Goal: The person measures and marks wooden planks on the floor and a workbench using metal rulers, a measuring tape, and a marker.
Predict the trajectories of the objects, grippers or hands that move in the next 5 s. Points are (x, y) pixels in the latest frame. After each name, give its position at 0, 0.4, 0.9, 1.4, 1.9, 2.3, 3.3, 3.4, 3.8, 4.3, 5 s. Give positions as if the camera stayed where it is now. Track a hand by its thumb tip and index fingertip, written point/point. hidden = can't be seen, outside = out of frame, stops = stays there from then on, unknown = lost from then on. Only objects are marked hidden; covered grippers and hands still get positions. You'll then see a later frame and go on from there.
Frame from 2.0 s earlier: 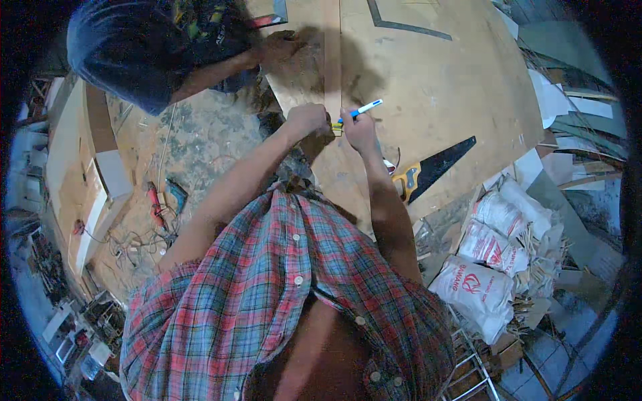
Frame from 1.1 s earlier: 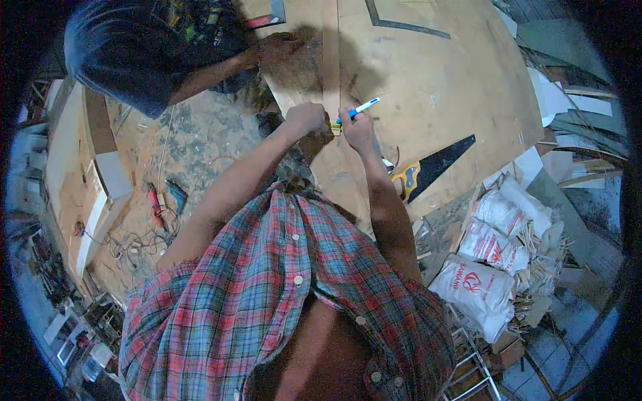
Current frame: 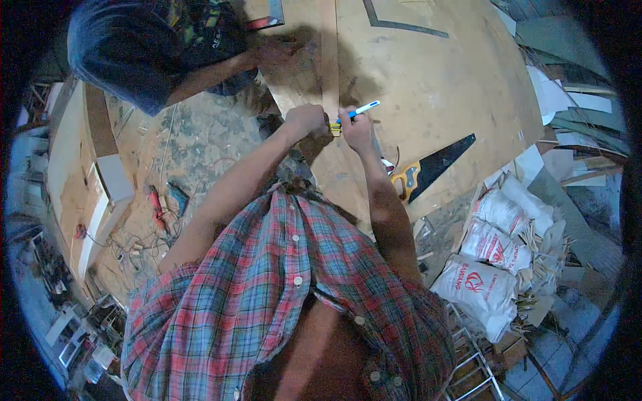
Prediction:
blue and white marker: (358, 111) (357, 111) (370, 110) (443, 200) (362, 142) (364, 182) (341, 146) (341, 144) (333, 141) (335, 135) (332, 146)
blue tape measure: (323, 126) (323, 128) (323, 129) (298, 109) (299, 86) stops
all-metal L-shaped square ruler: (394, 25) (394, 25) (394, 25) (394, 25) (394, 25) (399, 26) (339, 114) (334, 113) (331, 114) (332, 101) (333, 104)
left hand: (322, 126)/(316, 119) (321, 128)/(316, 120) (323, 129)/(316, 123) (309, 106)/(303, 92) (334, 67)/(335, 52) (374, 21)/(386, 13) (325, 154)/(328, 140) (319, 155)/(321, 140) (319, 156)/(325, 141) (328, 130)/(336, 108) (324, 126)/(335, 105)
right hand: (340, 108)/(340, 115) (339, 108)/(340, 116) (350, 103)/(351, 111) (440, 184)/(433, 183) (362, 145)/(364, 144) (358, 182)/(361, 179) (334, 149)/(330, 159) (332, 145)/(330, 154) (325, 147)/(326, 150) (331, 139)/(338, 146) (329, 150)/(338, 142)

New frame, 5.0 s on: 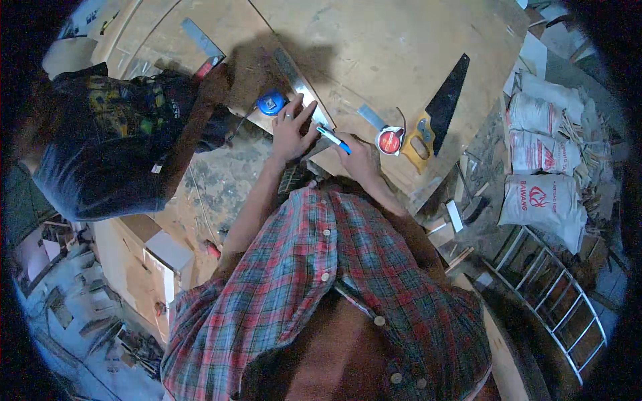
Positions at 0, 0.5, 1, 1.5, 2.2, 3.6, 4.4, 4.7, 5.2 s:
blue and white marker: (334, 139) (333, 135) (341, 130) (342, 127) (367, 109) (347, 108) (345, 108) (359, 135) (368, 147)
right hand: (334, 144)/(337, 132) (335, 142)/(336, 131) (336, 141)/(348, 132) (337, 141)/(349, 134) (362, 101)/(354, 115) (331, 107)/(333, 110) (330, 110)/(331, 111) (337, 136)/(343, 133) (355, 142)/(357, 151)

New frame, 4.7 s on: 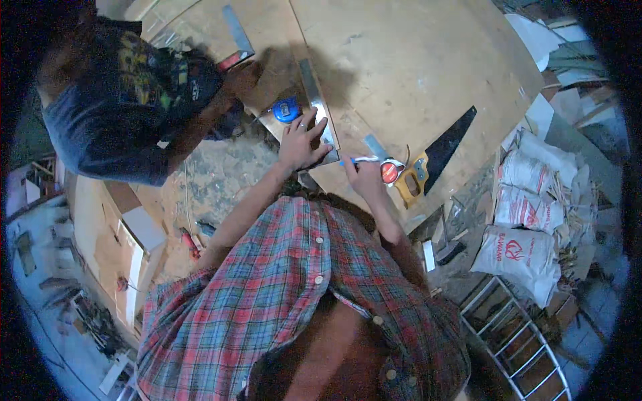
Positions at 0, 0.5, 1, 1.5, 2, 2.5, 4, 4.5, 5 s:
blue and white marker: (360, 160) (365, 174) (365, 173) (369, 174) (373, 173) (362, 154) (420, 207) (408, 217) (376, 190)
all-metal L-shaped square ruler: (320, 111) (320, 126) (307, 105) (376, 82) (380, 76) stops
long flat wooden plank: (299, 52) (299, 52) (299, 52) (299, 52) (299, 52) (295, 32) outside (351, 101) (309, 76)
left hand: (328, 146)/(324, 118) (318, 169)/(319, 143) (296, 137)/(304, 119) (348, 96)/(366, 83) (238, 63)/(237, 53) (194, 29)/(191, 24) unknown
right hand: (340, 157)/(345, 156) (354, 166)/(354, 175) (355, 167)/(355, 177) (360, 166)/(361, 177) (367, 161)/(367, 168) (364, 168)/(366, 164) (417, 201)/(415, 198) (416, 217)/(405, 212) (368, 188)/(365, 198)

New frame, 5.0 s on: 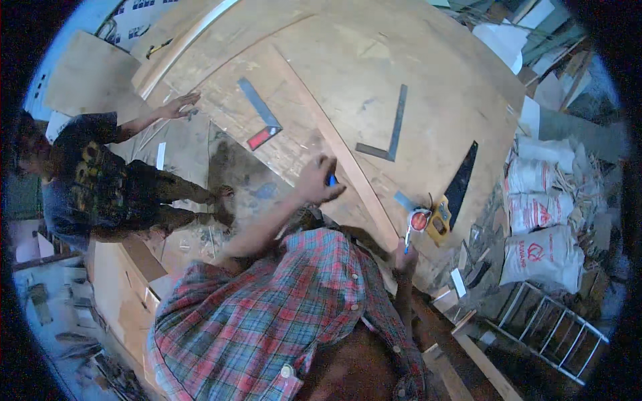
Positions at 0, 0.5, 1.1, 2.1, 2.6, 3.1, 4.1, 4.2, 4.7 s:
blue and white marker: (408, 237) (394, 227) (380, 231) (387, 230) (386, 224) (392, 222) (382, 231) (381, 233) (373, 229)
blue tape measure: (330, 178) (320, 198) (371, 252) (361, 249) (349, 246) (354, 243) (345, 250) (347, 250) (340, 246)
long flat wooden plank: (337, 146) (329, 143) (331, 150) (340, 167) (339, 164) (340, 170) (340, 170) (337, 174) (336, 168)
left hand: (337, 181)/(334, 157) (330, 202)/(328, 180) (382, 255)/(376, 224) (368, 243)/(367, 242) (356, 239)/(356, 238) (356, 240)/(356, 236) (350, 246)/(349, 246) (353, 245)/(350, 244) (345, 243)/(344, 241)
right hand: (401, 236)/(400, 246) (389, 230)/(393, 237) (377, 237)/(377, 240) (381, 238)/(386, 236) (383, 232)/(389, 225) (390, 226)/(391, 222) (380, 237)/(383, 232) (378, 238)/(382, 233) (367, 243)/(378, 224)

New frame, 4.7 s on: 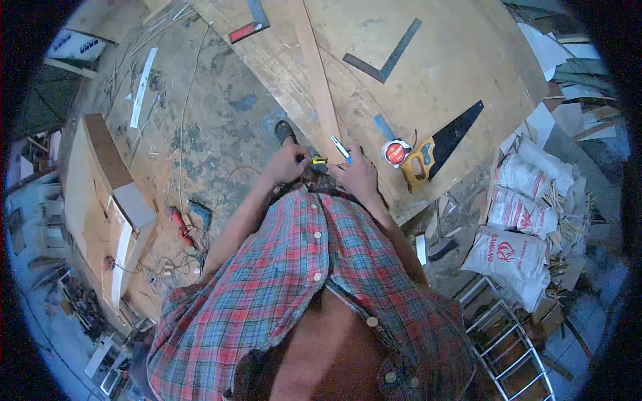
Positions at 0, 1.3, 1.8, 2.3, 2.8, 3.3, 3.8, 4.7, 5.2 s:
blue and white marker: (342, 149) (372, 159) (367, 163) (364, 164) (365, 165) (363, 163) (371, 192) (366, 182) (368, 181)
blue tape measure: (299, 159) (366, 133) (380, 133) (380, 137) (388, 147) (390, 141) (388, 141) (388, 140) (385, 137)
long flat wooden plank: (316, 72) (324, 51) (323, 45) (322, 33) (318, 25) (319, 22) (323, 34) stops
left hand: (306, 158)/(306, 157) (361, 143)/(363, 139) (365, 143)/(368, 142) (366, 147)/(368, 147) (372, 152)/(370, 153) (366, 153)/(373, 156) (366, 151)/(372, 148) (371, 142)/(370, 142) (371, 141)/(371, 141)
right hand: (330, 163)/(349, 147) (360, 160)/(361, 159) (354, 158)/(354, 161) (355, 156)/(353, 162) (358, 155)/(362, 161) (358, 156)/(365, 160) (373, 182)/(362, 174) (365, 170)/(364, 170) (368, 171)/(369, 166)

